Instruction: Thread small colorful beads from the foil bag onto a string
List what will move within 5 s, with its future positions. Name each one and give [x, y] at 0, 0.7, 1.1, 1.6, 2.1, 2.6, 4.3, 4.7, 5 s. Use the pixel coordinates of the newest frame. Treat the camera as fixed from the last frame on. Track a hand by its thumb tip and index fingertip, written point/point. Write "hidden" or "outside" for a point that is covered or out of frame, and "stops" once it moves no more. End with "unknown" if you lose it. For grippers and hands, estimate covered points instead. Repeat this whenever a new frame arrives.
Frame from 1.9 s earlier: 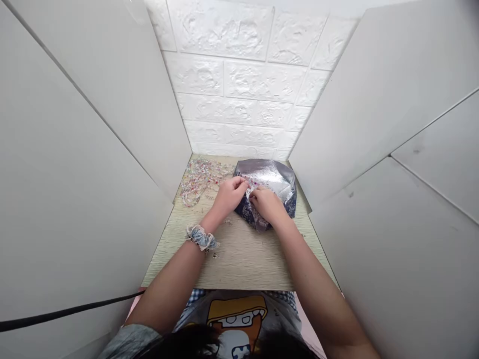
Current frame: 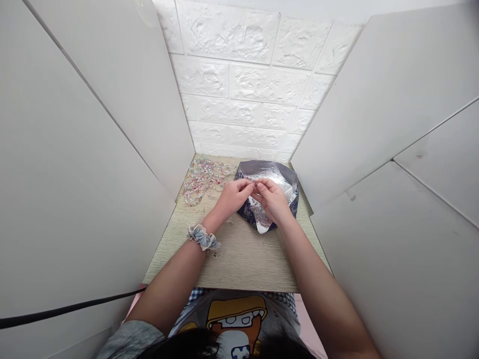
thin beading string: [254, 183] [253, 184] [253, 185] [254, 183] [254, 185] [254, 185] [245, 176] [250, 181] [247, 180]
left hand: [254, 186]/[255, 193] [253, 186]/[255, 193] [255, 186]/[256, 194] [255, 186]/[253, 195] [255, 186]/[256, 195] [256, 185]/[256, 194] [247, 178]/[247, 182] [247, 180]/[248, 183] [248, 182]/[245, 187]

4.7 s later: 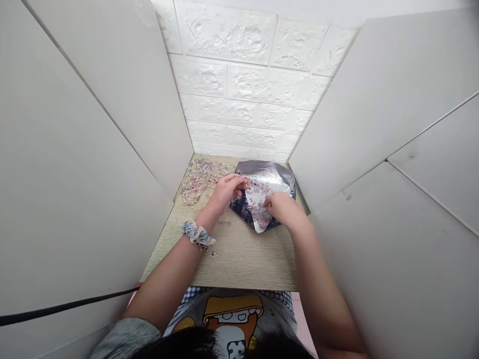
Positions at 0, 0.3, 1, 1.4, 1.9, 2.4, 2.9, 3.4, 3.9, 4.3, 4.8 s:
thin beading string: [247, 181] [244, 180] [256, 187] [256, 186] [256, 186] [255, 187] [255, 186] [258, 187] [253, 184] [253, 185] [256, 187]
left hand: [245, 179]/[245, 183] [245, 182]/[242, 187] [260, 189]/[258, 197] [259, 189]/[259, 196] [259, 190]/[257, 198] [259, 190]/[257, 199] [258, 188]/[256, 199] [257, 188]/[256, 196] [254, 185]/[253, 191] [255, 186]/[254, 192] [258, 191]/[257, 198]
right hand: [275, 209]/[268, 212] [274, 210]/[268, 215] [260, 186]/[260, 187] [260, 188]/[260, 187] [257, 189]/[258, 189] [258, 189]/[258, 189] [257, 191]/[258, 193] [263, 189]/[259, 192] [263, 202]/[260, 207] [263, 202]/[261, 209] [261, 185]/[259, 188]

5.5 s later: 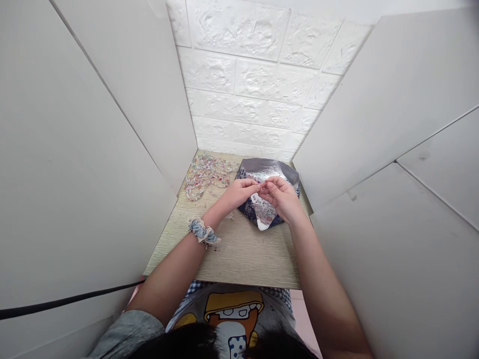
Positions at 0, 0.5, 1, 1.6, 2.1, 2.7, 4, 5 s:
left hand: [265, 186]/[262, 194] [265, 186]/[262, 194] [263, 187]/[262, 195] [263, 188]/[262, 196] [265, 189]/[263, 195] [255, 185]/[254, 188] [263, 187]/[264, 194] [263, 186]/[261, 194]
right hand: [268, 183]/[268, 184] [267, 184]/[267, 184] [265, 186]/[265, 185] [261, 189]/[262, 189] [265, 186]/[264, 188] [269, 203]/[263, 207] [268, 182]/[265, 185] [265, 184]/[264, 186]

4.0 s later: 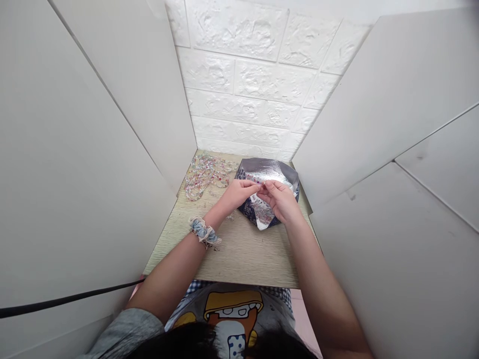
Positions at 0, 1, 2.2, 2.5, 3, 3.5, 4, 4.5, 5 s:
right hand: [267, 181]/[264, 185] [264, 184]/[263, 185] [262, 188]/[259, 189] [266, 186]/[262, 188] [271, 198]/[269, 205] [262, 187]/[263, 187] [262, 188]/[264, 186] [259, 190]/[262, 190] [262, 187]/[261, 191]

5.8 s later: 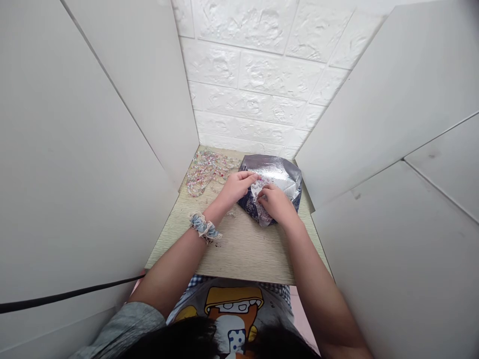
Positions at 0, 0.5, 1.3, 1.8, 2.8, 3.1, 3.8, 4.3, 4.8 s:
left hand: [260, 176]/[262, 180] [260, 181]/[263, 186] [265, 183]/[265, 189] [263, 183]/[264, 191] [263, 186]/[264, 194] [263, 185]/[265, 193] [264, 183]/[264, 190] [262, 184]/[260, 192] [260, 184]/[259, 192]
right hand: [261, 199]/[258, 200] [257, 198]/[255, 201] [266, 180]/[265, 181] [266, 181]/[266, 181] [265, 183]/[266, 183] stops

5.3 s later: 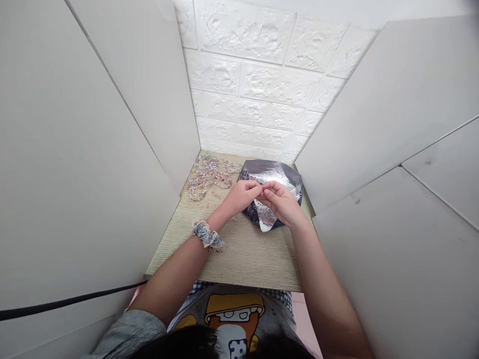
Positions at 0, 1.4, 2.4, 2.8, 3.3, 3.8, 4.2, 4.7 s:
left hand: [261, 189]/[257, 198] [264, 189]/[262, 194] [257, 184]/[259, 189] [259, 180]/[261, 185] [253, 185]/[257, 189] [262, 184]/[263, 190] [267, 187]/[265, 195] [266, 187]/[265, 195]
right hand: [264, 191]/[266, 190] [284, 181]/[282, 183] [267, 199]/[264, 203] [270, 187]/[266, 189] [275, 181]/[270, 185] [269, 184]/[267, 185] stops

